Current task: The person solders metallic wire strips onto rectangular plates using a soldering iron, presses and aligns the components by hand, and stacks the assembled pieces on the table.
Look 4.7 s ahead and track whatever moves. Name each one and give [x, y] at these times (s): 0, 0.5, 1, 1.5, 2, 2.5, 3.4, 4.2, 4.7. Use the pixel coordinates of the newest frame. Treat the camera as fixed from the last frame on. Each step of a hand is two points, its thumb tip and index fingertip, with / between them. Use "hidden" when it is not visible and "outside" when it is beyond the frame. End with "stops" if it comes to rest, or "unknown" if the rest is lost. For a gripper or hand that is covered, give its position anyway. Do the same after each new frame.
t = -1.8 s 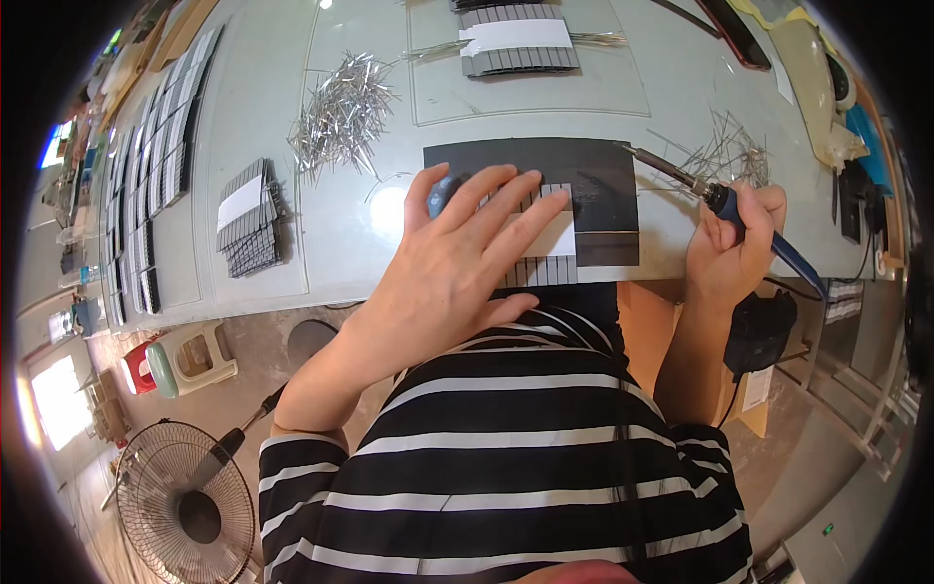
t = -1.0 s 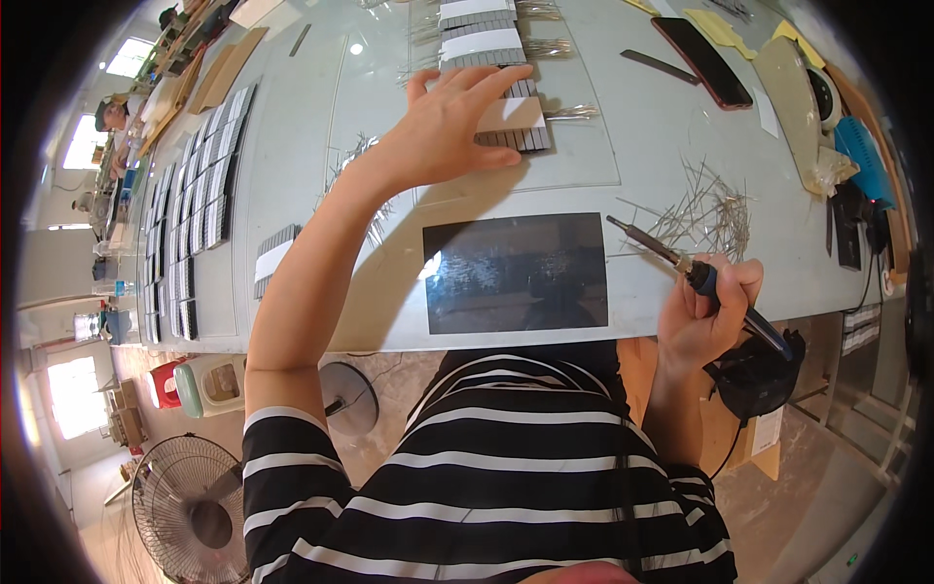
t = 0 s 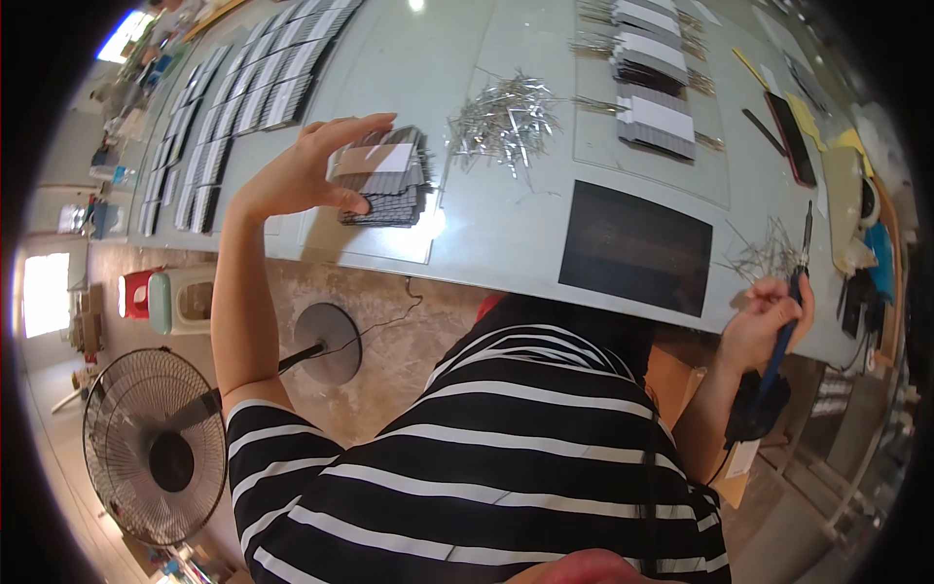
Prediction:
blue-handled soldering iron: [798, 285] [764, 245] [725, 239] [717, 238] [743, 245] [747, 299] [739, 292] [752, 289] [756, 290]
gray striped plate with white band: [374, 159] [364, 155] [618, 239] [627, 242] [625, 244] [627, 244] [626, 246] [623, 244] [637, 242]
thin metal wire strip: hidden [734, 229] [671, 257] [675, 256] [689, 258] stops
left hand: [363, 215]/[392, 119] [337, 209]/[361, 114] [594, 297]/[632, 248] [609, 300]/[637, 254] [606, 300]/[634, 255] [612, 303]/[636, 257] [613, 305]/[636, 259] [613, 301]/[635, 256] [516, 233]/[525, 205]
right hand: [800, 302]/[799, 274] [729, 256]/[745, 246] [691, 259]/[709, 241] [682, 261]/[701, 245] [710, 275]/[730, 237] [754, 286]/[768, 300] [740, 278]/[759, 296] [757, 277]/[774, 291] [768, 275]/[776, 292]

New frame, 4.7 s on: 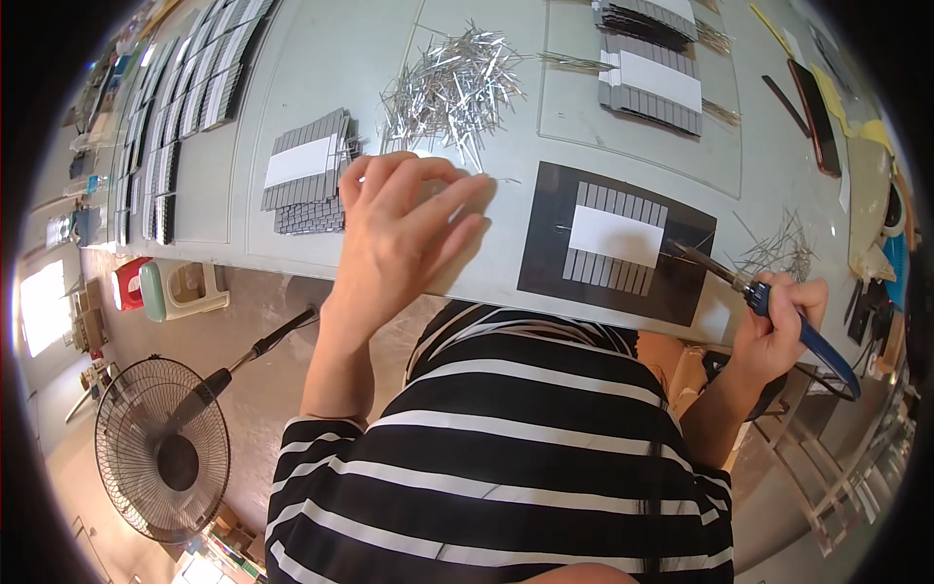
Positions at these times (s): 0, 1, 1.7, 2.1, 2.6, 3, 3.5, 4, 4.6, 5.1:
blue-handled soldering iron: [759, 298] [682, 277] [662, 274] [662, 276] [659, 277] [656, 278] [658, 275] [722, 288] [765, 310] [759, 298]
gray striped plate with white band: [616, 238] [616, 238] [616, 238] [616, 238] [616, 238] [616, 238] [616, 238] [616, 238] [595, 275] [586, 275]
thin metal wire strip: [683, 260] [683, 260] [683, 260] [683, 260] [683, 260] [683, 260] [683, 260] [683, 260] [648, 299] [643, 308]
thin metal wire strip: [501, 180] [562, 228] [563, 231] [563, 232] [563, 233] [554, 231] [551, 227] [551, 227] hidden hidden
left hand: [475, 219]/[482, 187] [540, 291]/[545, 225] unknown
right hand: [776, 284]/[782, 305] [688, 260]/[719, 285] [660, 264]/[688, 277] [661, 263]/[693, 279] [659, 262]/[692, 281] [655, 267]/[688, 286] [653, 266]/[686, 281] [739, 276]/[743, 289] [767, 299]/[786, 296] [767, 293]/[775, 290]

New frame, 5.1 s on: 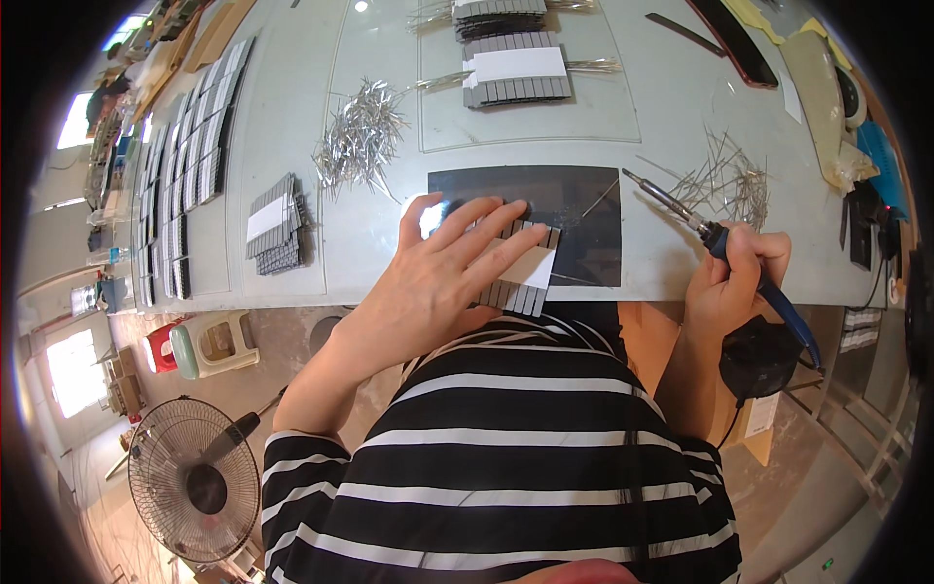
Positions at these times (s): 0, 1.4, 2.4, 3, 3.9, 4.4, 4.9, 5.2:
blue-handled soldering iron: [719, 241] [749, 241] [691, 152] [645, 174] [712, 234] [698, 246] [698, 250] [694, 235]
gray striped plate with white band: [506, 261] [519, 61] stops
gray striped plate with white band: [267, 218] hidden [270, 215] [506, 218] [519, 217] stops
thin metal wire strip: hidden hidden [645, 157] [577, 211] [595, 214] stops
left hand: [487, 317]/[538, 229] [431, 121]/[459, 26] [288, 261]/[279, 171] [518, 275]/[535, 214] [520, 272]/[546, 204] [514, 270]/[540, 203] [515, 269]/[545, 214] [516, 267]/[546, 227]
right hand: [728, 233]/[734, 226] [756, 250]/[763, 237] [629, 196]/[650, 165] [608, 211]/[605, 172] [722, 231]/[736, 228] [704, 241]/[721, 234] [707, 242]/[717, 237] [704, 224]/[715, 223]

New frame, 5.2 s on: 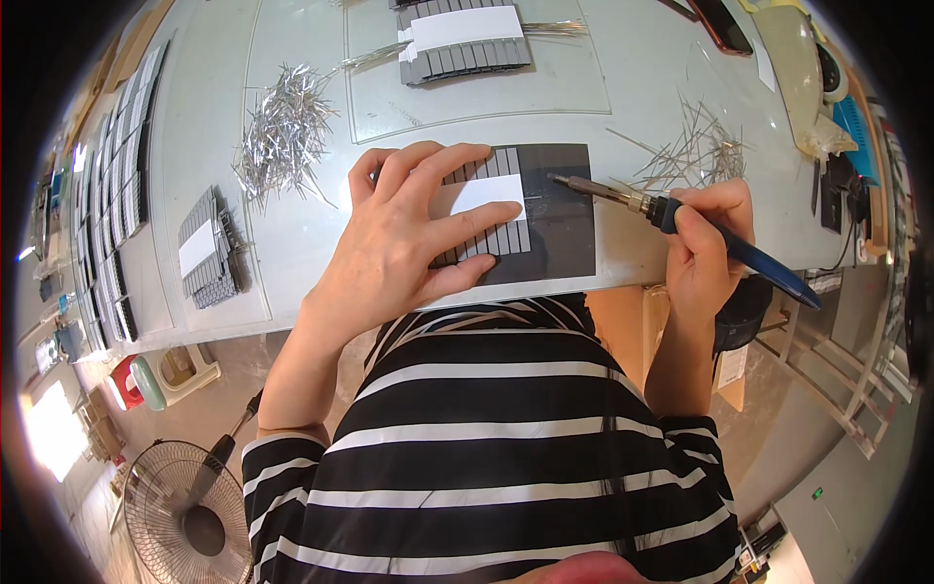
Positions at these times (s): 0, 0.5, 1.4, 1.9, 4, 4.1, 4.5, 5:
blue-handled soldering iron: [670, 216] [661, 209] [663, 211] [662, 217] [652, 247] stops
right hand: [681, 204]/[693, 204] [672, 194]/[687, 207] [675, 199]/[689, 209] [673, 206]/[688, 216] [661, 238]/[680, 249] [661, 236]/[680, 247] [663, 231]/[681, 244] [675, 227]/[682, 242]

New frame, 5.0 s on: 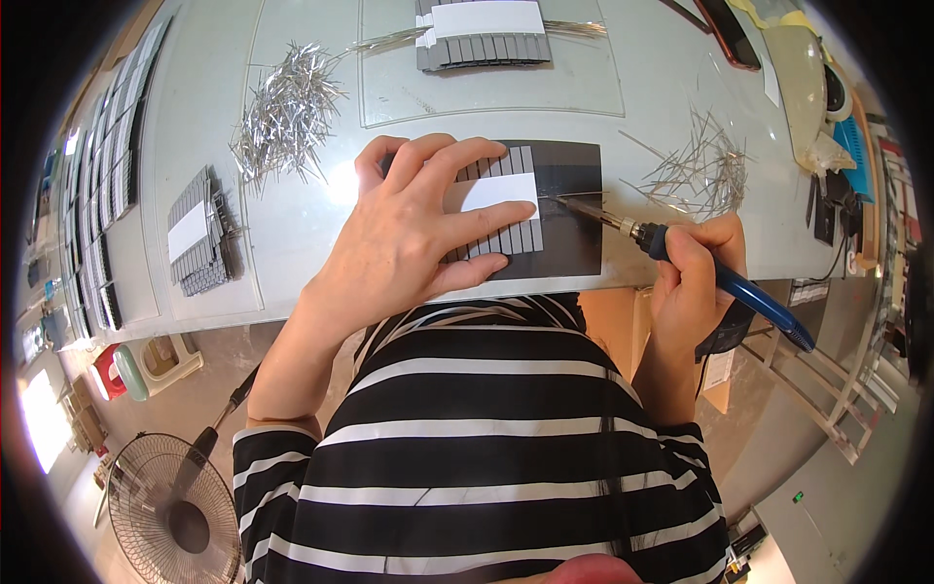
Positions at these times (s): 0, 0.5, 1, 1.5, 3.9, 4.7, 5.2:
blue-handled soldering iron: [660, 244] [639, 267] [650, 254] [644, 265] [657, 272] [647, 262] [693, 273]
right hand: [679, 232]/[685, 246] [645, 256]/[661, 273] [660, 233]/[671, 263] [657, 249]/[666, 279] [675, 269]/[676, 282] [661, 249]/[672, 270] [712, 261]/[712, 272]

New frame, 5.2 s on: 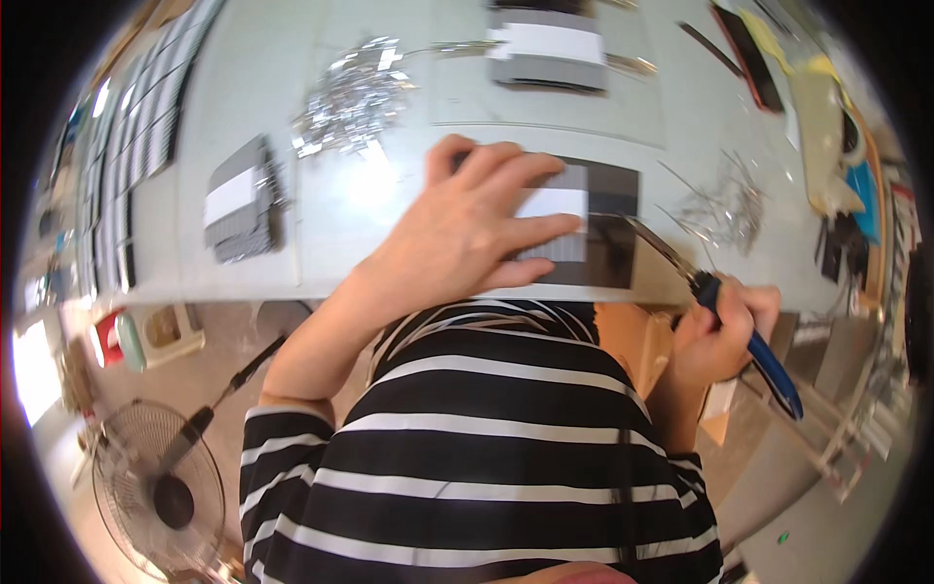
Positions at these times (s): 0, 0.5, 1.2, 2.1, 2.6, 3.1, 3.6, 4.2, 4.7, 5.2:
blue-handled soldering iron: [711, 293] [703, 281] [658, 275] [642, 269] [605, 259] [597, 256] [597, 249] [597, 249] [675, 264] [711, 285]
gray striped plate with white band: [540, 209] [538, 208] [538, 208] [538, 208] [538, 208] [538, 208] [538, 208] [538, 208] [538, 208] [533, 258]
thin metal wire strip: [613, 216] [619, 216] [619, 216] [619, 216] [619, 216] [619, 216] [619, 216] [619, 216] [619, 216] [603, 274]
left hand: [539, 265]/[567, 225] [403, 222]/[400, 182] [463, 286]/[450, 211] [477, 296]/[461, 214] [475, 291]/[458, 214] unknown
right hand: [729, 283]/[728, 294] [716, 283]/[719, 277] [678, 264]/[687, 281] [657, 265]/[652, 257] [615, 251]/[632, 262] [606, 246]/[623, 256] [606, 233]/[627, 251] [611, 239]/[629, 250] [685, 257]/[697, 268] [713, 281]/[723, 279]

